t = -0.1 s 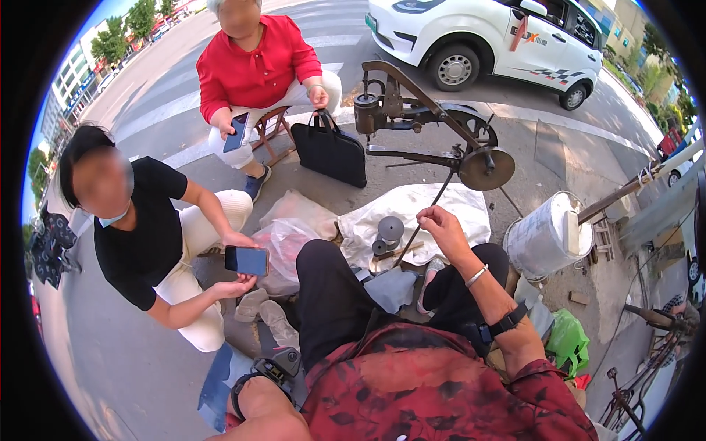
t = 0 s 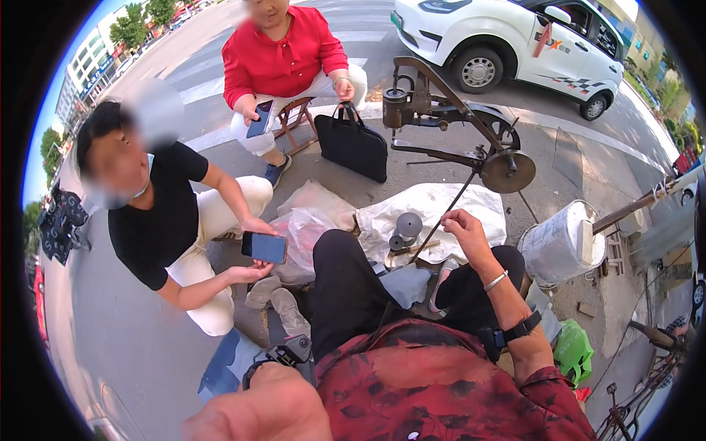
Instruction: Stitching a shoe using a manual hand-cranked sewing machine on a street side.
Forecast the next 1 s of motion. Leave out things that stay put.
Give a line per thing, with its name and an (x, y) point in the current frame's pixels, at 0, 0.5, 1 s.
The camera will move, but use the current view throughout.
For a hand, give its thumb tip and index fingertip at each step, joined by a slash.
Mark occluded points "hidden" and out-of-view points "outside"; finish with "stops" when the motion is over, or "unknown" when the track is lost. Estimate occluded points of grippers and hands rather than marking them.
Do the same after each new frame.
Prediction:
right hand: (447, 221)/(443, 220) (446, 230)/(443, 231) (486, 197)/(483, 196)

